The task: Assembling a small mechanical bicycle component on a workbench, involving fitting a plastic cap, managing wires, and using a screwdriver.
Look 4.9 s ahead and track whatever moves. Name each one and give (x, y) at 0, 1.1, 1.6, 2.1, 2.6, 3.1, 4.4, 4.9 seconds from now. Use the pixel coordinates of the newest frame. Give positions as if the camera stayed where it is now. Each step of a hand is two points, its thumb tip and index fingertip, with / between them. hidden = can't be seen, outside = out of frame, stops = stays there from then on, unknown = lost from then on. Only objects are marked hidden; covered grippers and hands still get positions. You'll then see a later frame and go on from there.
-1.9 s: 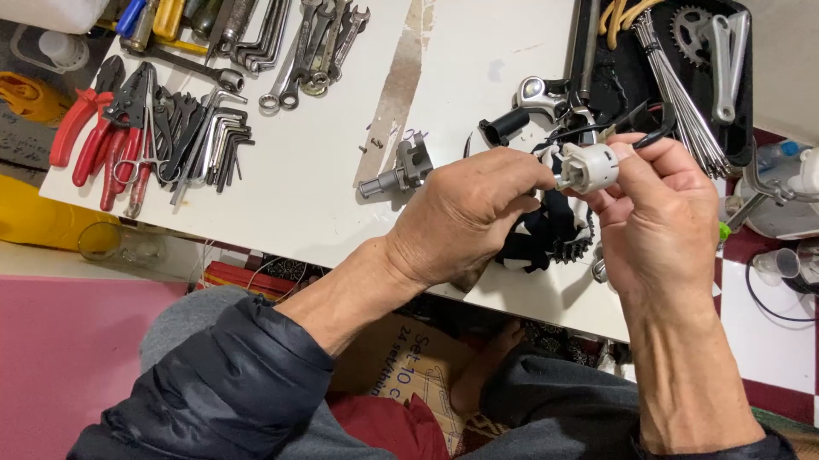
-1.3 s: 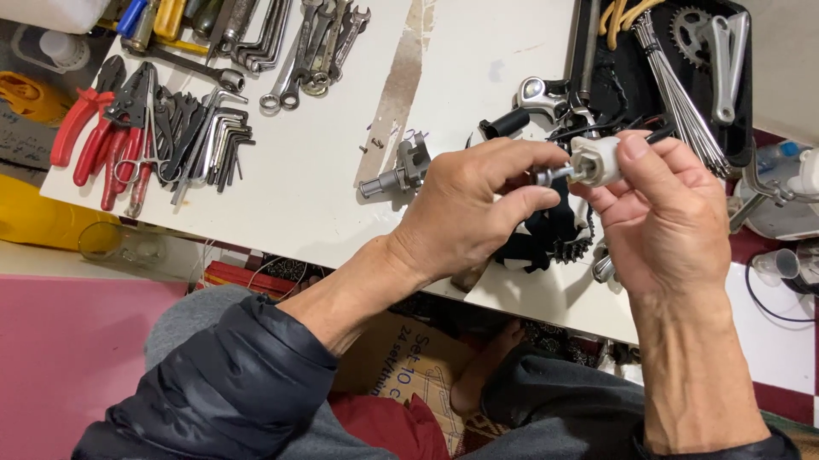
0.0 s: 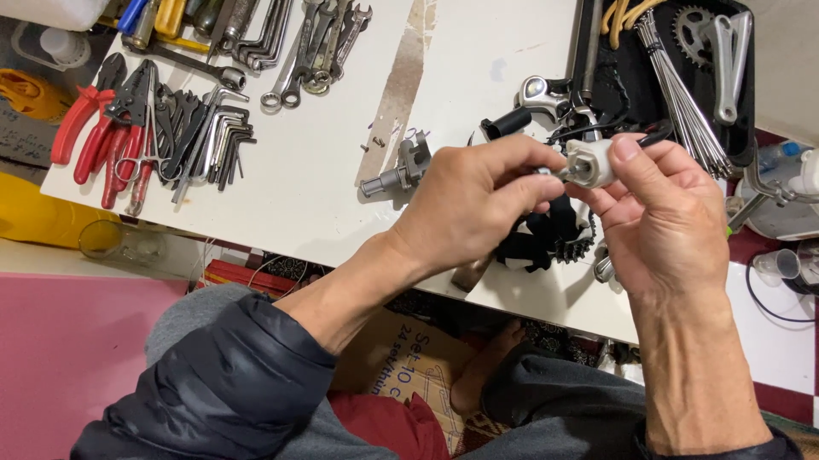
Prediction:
white plastic switch cap with black cable: (590, 164) (576, 164) (574, 164) (569, 164) (573, 166) (580, 166) (548, 160) (538, 147)
silver flanged bolt: (552, 172) (554, 174) (536, 175) (519, 176) (524, 179) (538, 178) (515, 201) (539, 170)
left hand: (557, 187)/(566, 173) (548, 180)/(553, 183) (548, 179)/(550, 192) (541, 178)/(536, 149) (542, 177)/(538, 198) (551, 181)/(542, 197) (553, 150)/(563, 166) (541, 135)/(538, 142)
right hand: (620, 142)/(626, 155) (600, 153)/(615, 138) (590, 160)/(614, 134) (589, 161)/(584, 143) (590, 164)/(590, 169) (594, 167)/(594, 170) (570, 167)/(584, 148) (538, 177)/(543, 186)

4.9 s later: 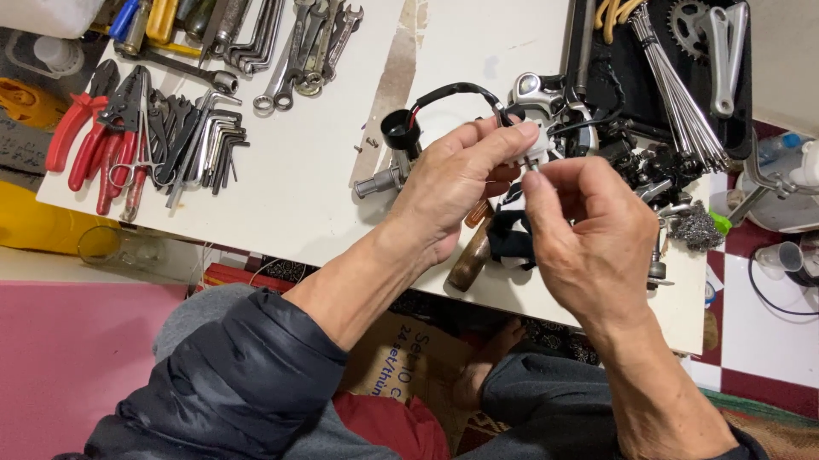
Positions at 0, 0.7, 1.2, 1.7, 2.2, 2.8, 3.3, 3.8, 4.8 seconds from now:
white plastic switch cap with black cable: (531, 144) (519, 147) (517, 160) (527, 165) (532, 167) (532, 167) (527, 174) (529, 173) (535, 152)
silver flanged bolt: (532, 167) (536, 162) (540, 170) (546, 177) hidden hidden hidden hidden (550, 181)
left hand: (533, 132)/(531, 139) (526, 116)/(488, 150) (531, 121)/(517, 159) (540, 128)/(514, 160) (543, 132)/(517, 170) (543, 132)/(530, 173) (542, 141)/(514, 195) (545, 140)/(518, 193) (527, 137)/(547, 124)
right hand: (532, 175)/(537, 184) (553, 165)/(541, 188) (560, 162)/(546, 195) (546, 179)/(544, 189) (546, 179)/(541, 193) (548, 179)/(545, 195) (538, 191)/(559, 227) (541, 185)/(562, 225) (559, 180)/(533, 210)

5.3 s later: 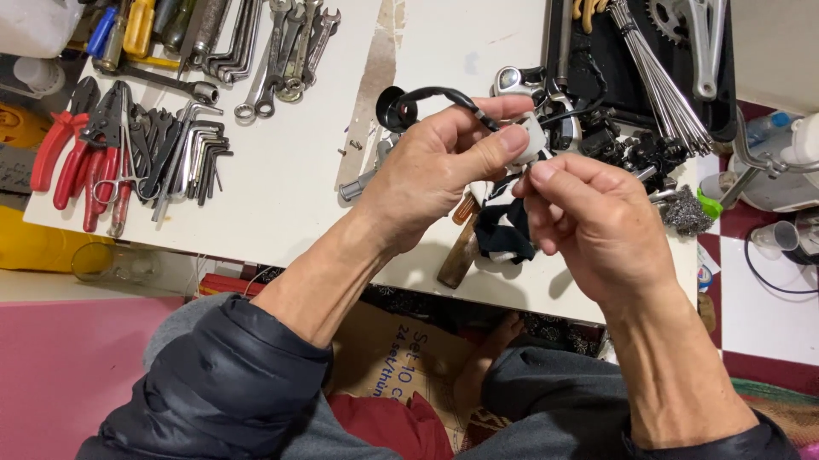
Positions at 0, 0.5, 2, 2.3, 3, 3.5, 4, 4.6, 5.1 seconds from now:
white plastic switch cap with black cable: (527, 139) (529, 144) (533, 148) (536, 151) (542, 149) (543, 150) (544, 152) (528, 139) (527, 131)
silver flanged bolt: (531, 167) (543, 188) hidden hidden hidden hidden hidden hidden (541, 168)
left hand: (521, 136)/(493, 165) (517, 142)/(540, 105) (522, 146)/(541, 114) (525, 145)/(547, 116) (526, 145)/(551, 113) (529, 149)/(552, 113) (532, 152)/(554, 118) (516, 135)/(535, 108) (514, 126)/(529, 98)
right hand: (534, 168)/(521, 194) (543, 170)/(511, 190) (531, 171)/(521, 200) (537, 176)/(526, 201) (546, 175)/(534, 186) (544, 176)/(533, 189) (540, 175)/(535, 212) (529, 169)/(516, 180) (525, 178)/(537, 173)

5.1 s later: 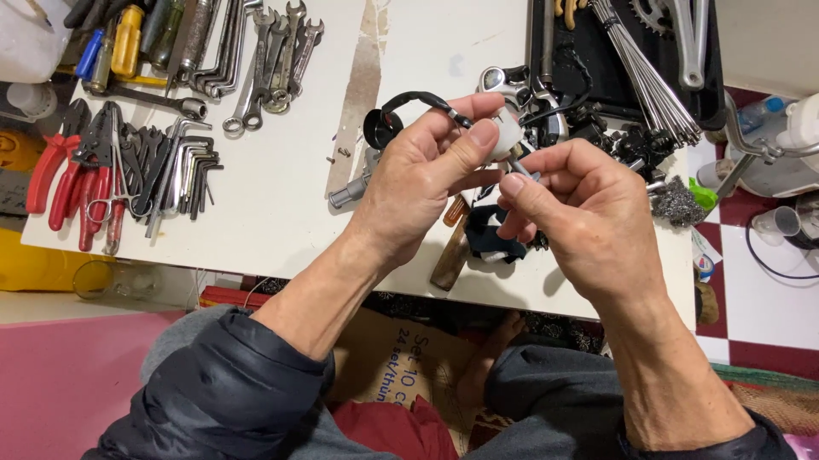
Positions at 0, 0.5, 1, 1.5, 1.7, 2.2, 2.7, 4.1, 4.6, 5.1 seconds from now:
white plastic switch cap with black cable: (503, 133) (498, 127) (505, 166) (498, 196) (499, 188) (495, 181) (503, 175) (500, 186) (498, 185) (486, 193)
silver flanged bolt: (520, 169) (509, 164) (481, 216) (456, 218) (457, 200) (454, 174) (466, 157) (458, 173) (451, 178) (445, 197)
gray metal lock housing: (358, 184) (358, 184) (358, 184) (358, 184) (358, 184) (358, 184) (358, 184) (413, 163) (423, 180) (434, 192)
left hand: (488, 129)/(504, 99) (481, 120)/(491, 102) (504, 140)/(521, 146) (505, 158)/(523, 180) (496, 141)/(518, 202) (456, 102)/(497, 177) (392, 114)/(381, 99) (399, 196)/(420, 168) (402, 203)/(441, 175) (410, 204)/(441, 194)
right hand: (505, 179)/(516, 174) (510, 178)/(509, 175) (521, 193)/(509, 121) (507, 223)/(481, 145) (511, 206)/(491, 148) (501, 201)/(485, 151) (508, 196)/(500, 146) (507, 191)/(509, 164) (495, 197)/(508, 165) (480, 207)/(489, 176)

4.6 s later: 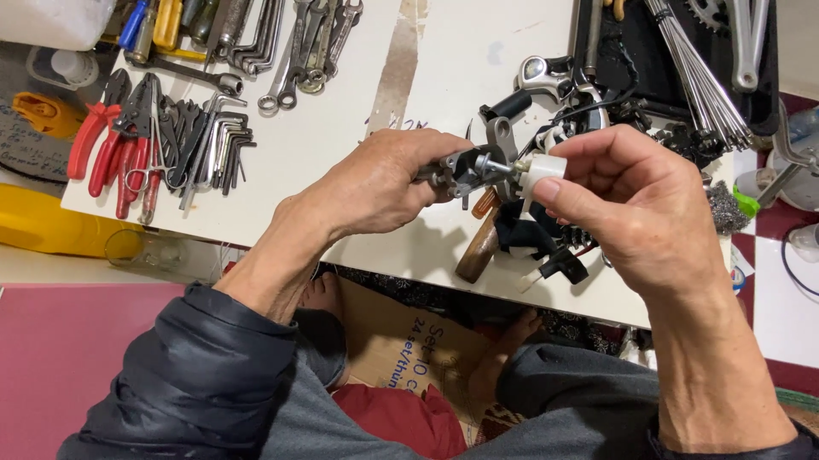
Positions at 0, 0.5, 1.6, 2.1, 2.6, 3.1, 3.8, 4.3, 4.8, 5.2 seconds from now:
white plastic switch cap with black cable: (541, 176) (527, 184) (532, 187) (536, 193) (534, 193) (539, 188) (534, 182) (531, 183) stops
silver flanged bolt: (493, 166) (484, 186) hidden hidden hidden hidden hidden hidden hidden hidden
gray metal lock housing: (468, 166) (480, 178) (475, 180) (487, 192) (492, 189) (500, 168) (507, 159) stops
left hand: (437, 189)/(480, 163) (446, 191)/(479, 183) (466, 195)/(486, 173) (487, 146)/(489, 193) (485, 162)/(481, 172) (478, 165)/(486, 147) (481, 166)/(484, 139) stops
right hand: (538, 188)/(554, 156) (521, 198)/(531, 167) (531, 199)/(534, 163) (537, 198)/(535, 167) (536, 199)/(531, 169) (548, 177)/(536, 175) (544, 172)/(551, 169) (539, 176)/(542, 169) stops

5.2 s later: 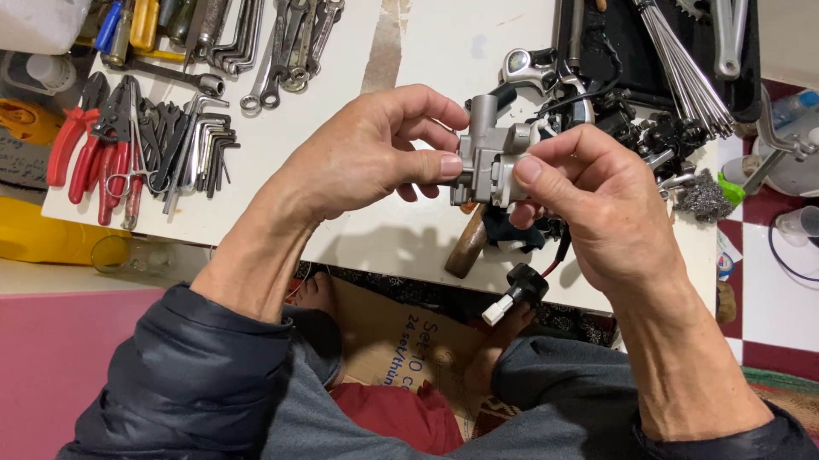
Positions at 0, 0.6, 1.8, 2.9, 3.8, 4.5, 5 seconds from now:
white plastic switch cap with black cable: (512, 180) (507, 186) (512, 186) (514, 185) (515, 163) (509, 159) (501, 153)
gray metal lock housing: (485, 156) (485, 159) (485, 158) (485, 156) (480, 144) (475, 140) (465, 147)
left hand: (460, 164)/(467, 132) (470, 182)/(485, 140) (504, 176)/(501, 160) (510, 169)/(504, 157) (509, 162)/(501, 148) (504, 159)/(498, 144) (495, 141)/(484, 152)
right hand: (520, 167)/(526, 160) (507, 176)/(520, 168) (521, 182)/(528, 168) (521, 182)/(528, 160) (510, 179)/(513, 147) (476, 213)/(504, 141) (565, 145)/(520, 132)

